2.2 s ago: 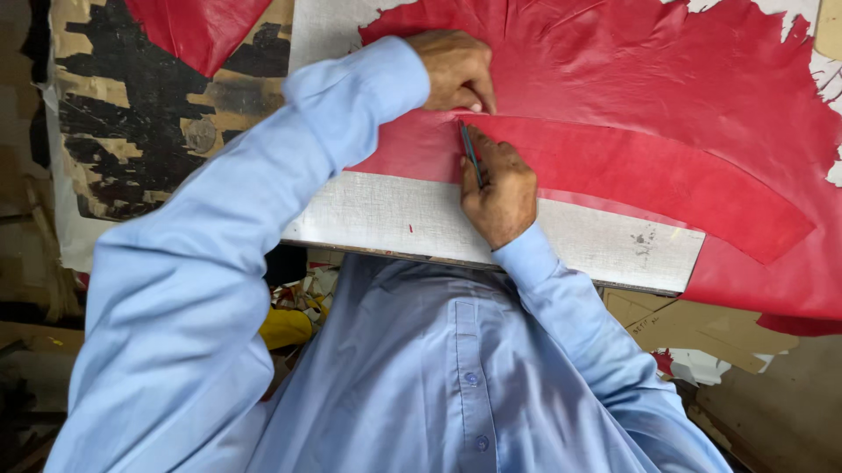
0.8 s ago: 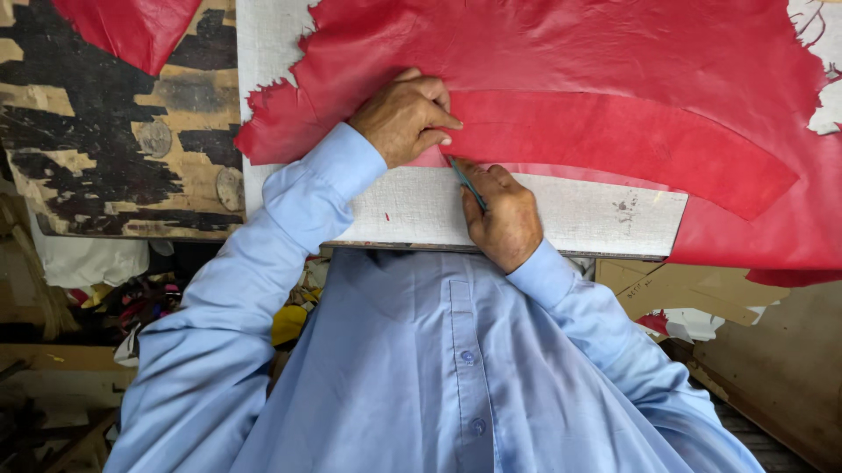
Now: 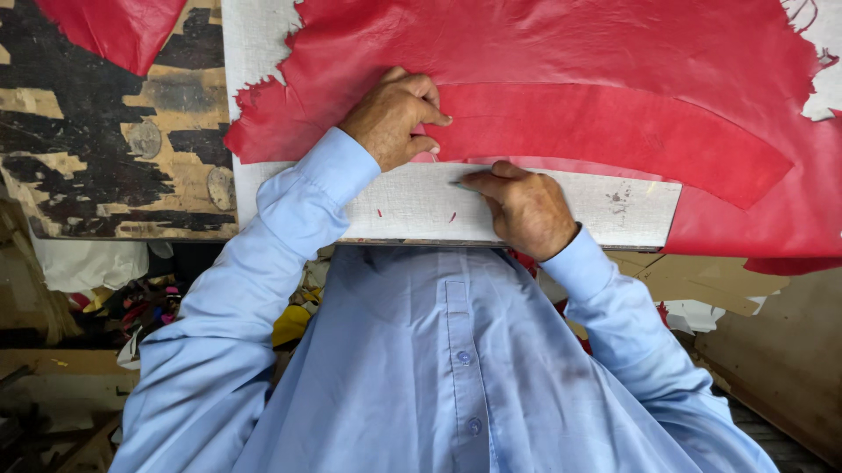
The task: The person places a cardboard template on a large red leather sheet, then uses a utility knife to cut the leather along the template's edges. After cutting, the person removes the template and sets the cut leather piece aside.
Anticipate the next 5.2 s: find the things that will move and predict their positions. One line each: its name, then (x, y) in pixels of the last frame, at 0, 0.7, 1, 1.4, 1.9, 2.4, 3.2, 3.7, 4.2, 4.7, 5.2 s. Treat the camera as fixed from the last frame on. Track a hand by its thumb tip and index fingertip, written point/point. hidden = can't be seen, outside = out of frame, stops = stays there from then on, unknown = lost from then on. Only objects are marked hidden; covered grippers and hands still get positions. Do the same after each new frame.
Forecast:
teal utility knife: (468, 185) (508, 150) (554, 152) (551, 157) (541, 153) (554, 157) (652, 177) (602, 165) (613, 170) (609, 168) (644, 182)
left hand: (431, 153)/(447, 127) (430, 161)/(464, 137) (434, 161)/(470, 139) (465, 172)/(475, 157) (463, 171)/(466, 161) (456, 173)/(461, 158) (451, 175)/(456, 163) (515, 177)/(517, 164) (507, 186)/(508, 174) stops
right hand: (492, 194)/(467, 174) (483, 167)/(457, 154) (528, 166)/(503, 149) (548, 161)/(538, 141) (519, 163)/(498, 149) (532, 170)/(514, 150) (624, 186)/(613, 163) (605, 172)/(596, 152) (588, 176)/(571, 159) (580, 175)/(564, 160) (616, 191)/(606, 168)

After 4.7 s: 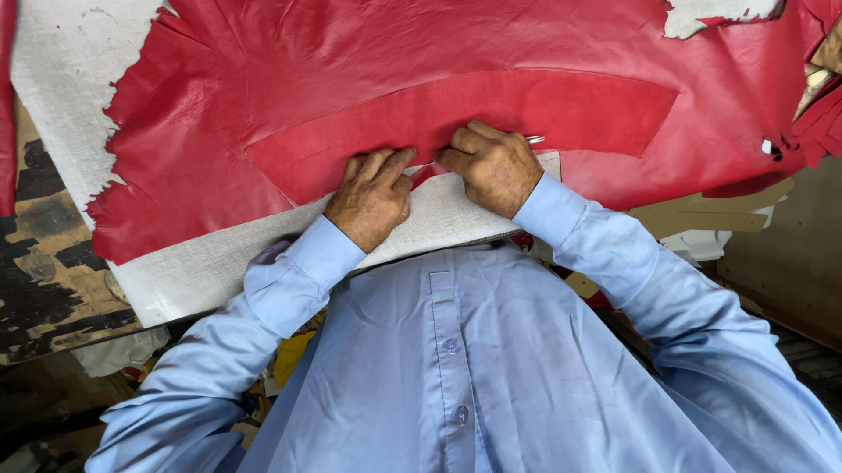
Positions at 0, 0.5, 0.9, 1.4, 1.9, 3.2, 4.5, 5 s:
teal utility knife: (487, 150) (531, 150) (578, 144) (613, 145) (641, 157) (488, 217) (550, 149) (671, 78)
curved red leather panel: (458, 108) (458, 108) (458, 108) (458, 108) (458, 108) (458, 108) (458, 108) (483, 118)
left hand: (404, 193)/(398, 186) (397, 196)/(401, 181) (397, 193)/(399, 181) (395, 193)/(397, 182) (404, 199)/(401, 186) (456, 154)/(483, 110) (456, 181)/(449, 177) (345, 158)/(325, 109)
right hand: (464, 164)/(440, 156) (509, 167)/(488, 149) (554, 156)/(532, 138) (586, 154)/(566, 137) (605, 161)/(590, 142) (487, 223)/(486, 209) (531, 161)/(504, 147) (632, 109)/(664, 55)

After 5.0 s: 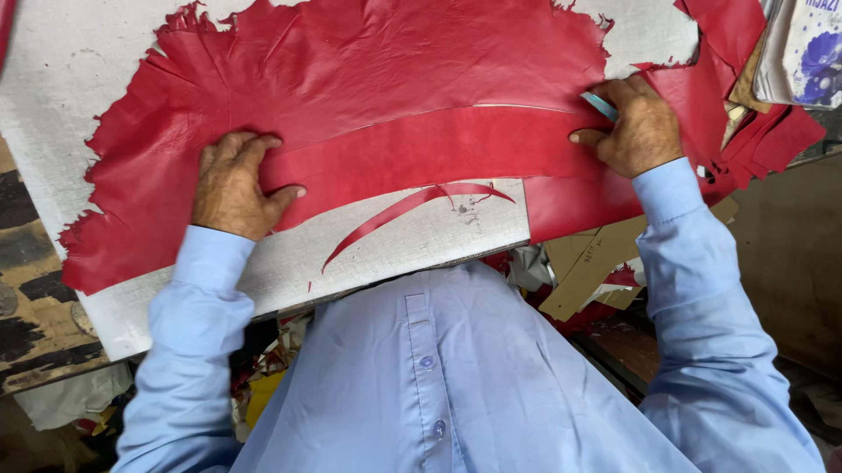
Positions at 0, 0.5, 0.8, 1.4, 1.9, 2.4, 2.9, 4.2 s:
teal utility knife: (603, 106) (596, 111) (635, 107) (601, 155) (577, 163) (603, 139) (575, 120) (580, 161)
curved red leather panel: (434, 147) (437, 131) (441, 119) (407, 127) (391, 131) (407, 119) stops
left hand: (305, 190)/(283, 144) (288, 185)/(274, 154) (274, 180)/(256, 158) (198, 142)/(194, 138) (490, 129)/(511, 112) (532, 182)/(548, 79) (518, 171)/(523, 150) (512, 177)/(524, 125)
right hand: (571, 134)/(594, 86) (574, 138)/(581, 111) (593, 122)/(602, 104) (581, 125)/(580, 125) (552, 137)/(564, 124) (585, 153)/(590, 130) (578, 131)/(571, 119) (561, 167)/(545, 153)

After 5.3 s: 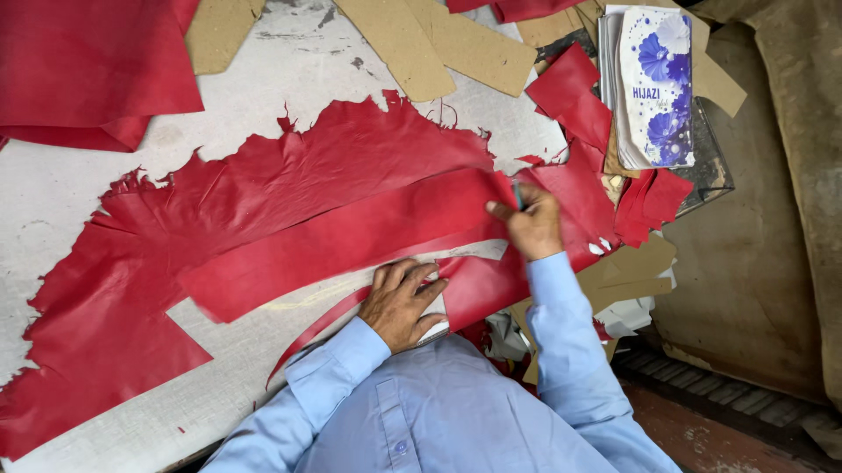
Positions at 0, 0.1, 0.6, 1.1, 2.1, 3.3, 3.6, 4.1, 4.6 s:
teal utility knife: (518, 197) (579, 178) (463, 189) hidden hidden hidden (519, 374) (491, 127) (504, 122)
large ragged red leather sheet: (309, 171) (309, 171) (309, 171) (309, 171) (309, 171) (309, 171) (309, 171) (290, 187) (284, 190)
curved red leather panel: (349, 236) (410, 213) (392, 228) (432, 153) outside stops
thin red leather strip: (322, 319) (322, 319) (322, 319) (304, 343) (414, 65) hidden hidden hidden hidden
long cardboard strip template: (395, 42) (395, 42) (395, 42) (395, 42) (419, 10) (458, 29) stops
left hand: (443, 321)/(444, 280) (441, 319)/(441, 282) (442, 317)/(441, 282) (407, 306)/(411, 279) (305, 308)/(290, 297) (331, 301)/(319, 286) (388, 283)/(384, 259) (139, 276)/(75, 268) (96, 297)/(73, 314)
right hand: (494, 203)/(499, 193) (544, 185)/(549, 173) (447, 202)/(464, 172) unknown

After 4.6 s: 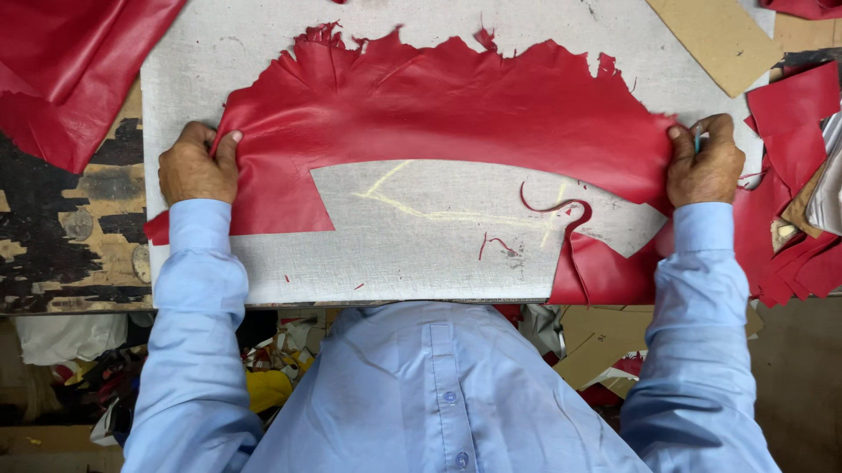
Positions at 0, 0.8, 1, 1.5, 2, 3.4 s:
teal utility knife: (697, 137) (739, 210) (739, 210) (739, 210) (779, 165) (796, 150)
large ragged red leather sheet: (441, 112) (474, 157) (495, 155) (464, 153) (464, 153) (606, 322)
left hand: (241, 137)/(216, 143) (240, 175)/(216, 178) (269, 174)/(240, 160) (521, 207)/(534, 180) (558, 143)/(545, 88) (461, 253)/(474, 250)
right hand: (673, 133)/(696, 137) (497, 203)/(572, 133) (380, 250)/(419, 152) (635, 247)/(659, 222) (766, 194)/(800, 177) outside

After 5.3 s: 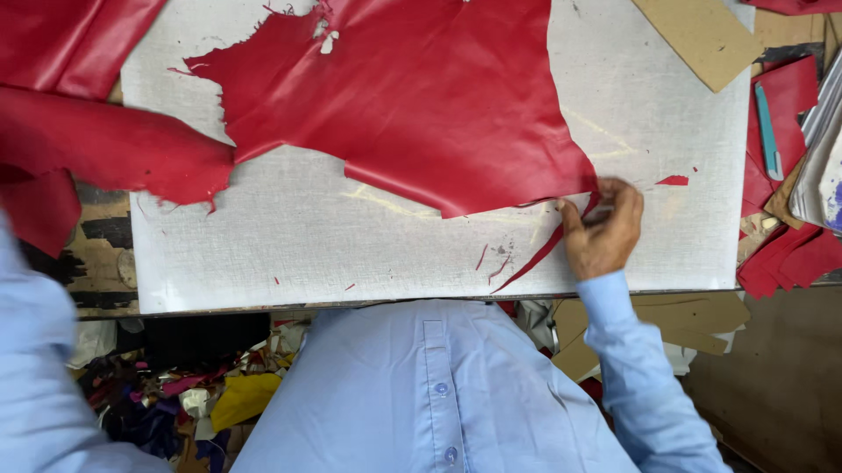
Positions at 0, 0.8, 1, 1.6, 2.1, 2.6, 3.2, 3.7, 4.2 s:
large ragged red leather sheet: (421, 105) (449, 106) (437, 113) (442, 158) (433, 129) stops
left hand: (49, 163)/(12, 156) (404, 180)/(359, 141) (400, 195)/(379, 162) (385, 235)/(378, 211) (450, 303)/(445, 282) (519, 398)/(536, 366) (613, 255)/(630, 211) (466, 146)/(459, 111) (473, 147)/(468, 121)
right hand: (556, 207)/(589, 189) (597, 166)/(623, 155) (582, 157)/(596, 163) (582, 240)/(581, 231) (419, 187)/(468, 122) (402, 251)/(411, 170) outside outside outside

